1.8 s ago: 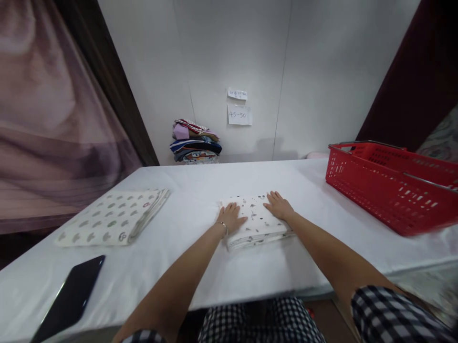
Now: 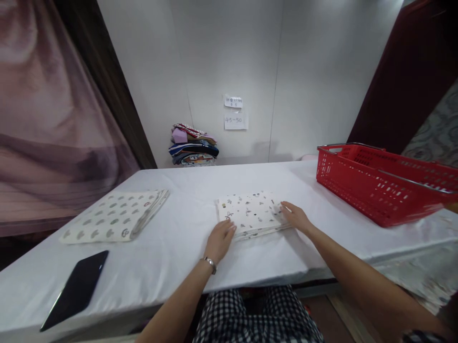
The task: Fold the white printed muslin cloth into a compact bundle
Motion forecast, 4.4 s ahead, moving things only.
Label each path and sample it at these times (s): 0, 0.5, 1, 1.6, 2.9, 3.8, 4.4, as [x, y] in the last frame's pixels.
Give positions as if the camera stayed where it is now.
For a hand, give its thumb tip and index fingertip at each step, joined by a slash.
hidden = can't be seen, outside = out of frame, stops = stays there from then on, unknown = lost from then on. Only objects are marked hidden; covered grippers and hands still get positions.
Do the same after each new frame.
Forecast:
white muslin cloth with small animal and plant print: [253, 212] [253, 215] [254, 219] [254, 215] [253, 216] [250, 222] [253, 220]
left hand: [234, 228]/[234, 224] [224, 207]/[216, 204] unknown
right hand: [281, 209]/[278, 204] [271, 199]/[274, 193] [264, 192]/[267, 186] [266, 191]/[267, 184] [293, 221]/[283, 215] unknown

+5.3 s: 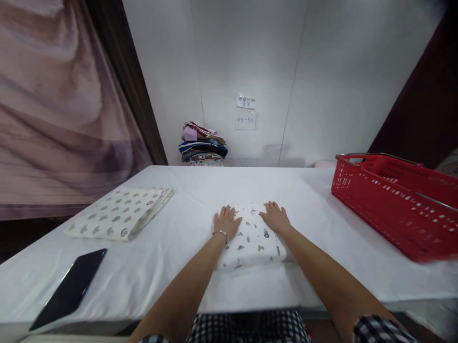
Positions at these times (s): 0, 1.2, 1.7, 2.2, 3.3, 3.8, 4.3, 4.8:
white muslin cloth with small animal and plant print: [253, 234] [258, 232] [257, 233] [256, 234] [268, 252] [272, 244] [252, 227] [248, 222]
left hand: [238, 215]/[233, 206] [239, 218]/[233, 209] [224, 243]/[215, 230] unknown
right hand: [262, 213]/[266, 204] [278, 225]/[279, 215] [305, 256]/[310, 243] [279, 257]/[269, 258] [293, 247]/[292, 238] [295, 225]/[292, 215] [263, 198]/[260, 184] [271, 206]/[262, 201]

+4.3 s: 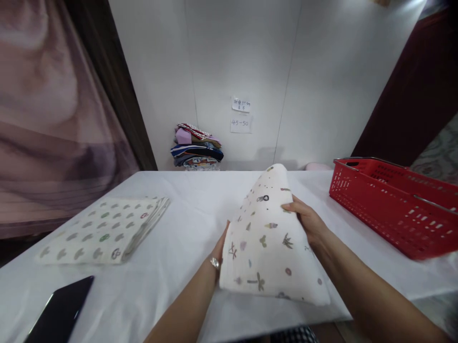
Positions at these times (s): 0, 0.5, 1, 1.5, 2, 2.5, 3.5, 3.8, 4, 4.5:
white muslin cloth with small animal and plant print: [269, 238] [261, 232] [259, 215] [260, 221] [257, 226] [253, 226] [254, 227] [249, 226] [253, 228] [254, 228]
left hand: [229, 219]/[253, 228] [230, 211]/[237, 210] [242, 211]/[239, 214] [242, 232]/[236, 231] [240, 232]/[236, 240] [242, 237]/[238, 243] [245, 241]/[241, 243] [245, 241]/[244, 243] [243, 242]/[242, 245] [242, 243]/[242, 247]
right hand: [284, 208]/[276, 192] [283, 214]/[272, 208] [277, 212]/[285, 207] [281, 229]/[281, 218] [245, 206]/[244, 209] [238, 200]/[240, 203] [233, 208]/[237, 201] unknown

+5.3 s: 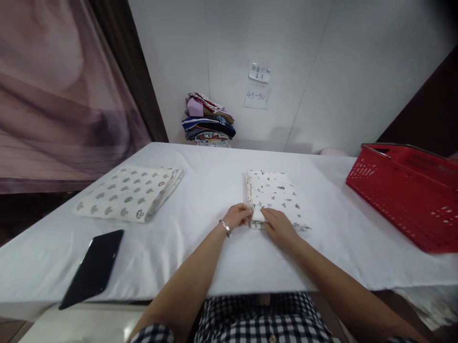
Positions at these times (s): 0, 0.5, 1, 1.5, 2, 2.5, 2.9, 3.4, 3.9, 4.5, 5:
left hand: [252, 211]/[248, 214] [255, 223]/[250, 226] [250, 224]/[249, 224] [253, 218]/[250, 219] [259, 218]/[261, 204] [266, 228]/[265, 211] [273, 230]/[270, 215] [273, 214]/[266, 201] [273, 215]/[267, 201] [272, 214]/[270, 206] [272, 215]/[270, 207]
right hand: [267, 221]/[260, 210] [270, 221]/[261, 213] [269, 227]/[260, 220] [270, 227]/[260, 219] [299, 220]/[295, 210] [303, 210]/[304, 205] [301, 214]/[303, 202] [269, 185]/[267, 176] [265, 181]/[266, 174] [249, 181]/[253, 184] [253, 182]/[252, 185]

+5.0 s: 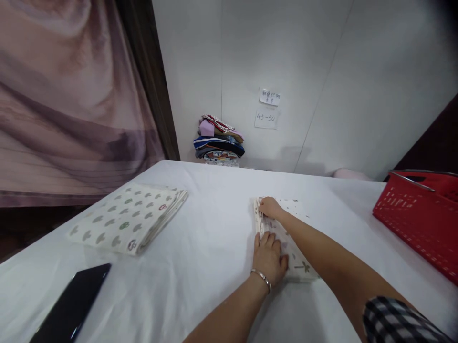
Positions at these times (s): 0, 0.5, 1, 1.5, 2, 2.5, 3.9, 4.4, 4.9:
white muslin cloth with small animal and plant print: [284, 239] [285, 241] [285, 240] [285, 241] [286, 235] [286, 231] [319, 248] [316, 238] [317, 237]
left hand: [286, 257]/[283, 244] [287, 257]/[283, 244] [286, 255]/[279, 239] [285, 254]/[278, 238] [285, 252]/[278, 238] [285, 252]/[279, 238] [274, 249]/[276, 244] [266, 226]/[266, 227] [262, 221]/[263, 222]
right hand: [263, 209]/[262, 212] [262, 207]/[257, 207] [261, 209]/[256, 204] [262, 214]/[258, 206] [274, 211]/[274, 202] [300, 239]/[296, 228] [340, 263]/[330, 249] [308, 277]/[305, 250] [310, 278]/[304, 251]

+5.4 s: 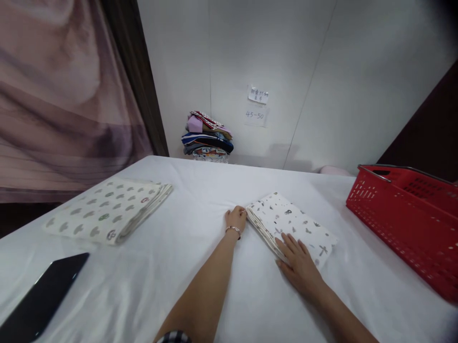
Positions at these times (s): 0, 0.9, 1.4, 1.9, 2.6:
left hand: [244, 212]/[246, 211] [244, 208]/[245, 210] [252, 207]/[246, 210] [253, 211]/[249, 204] [255, 210]/[251, 210]

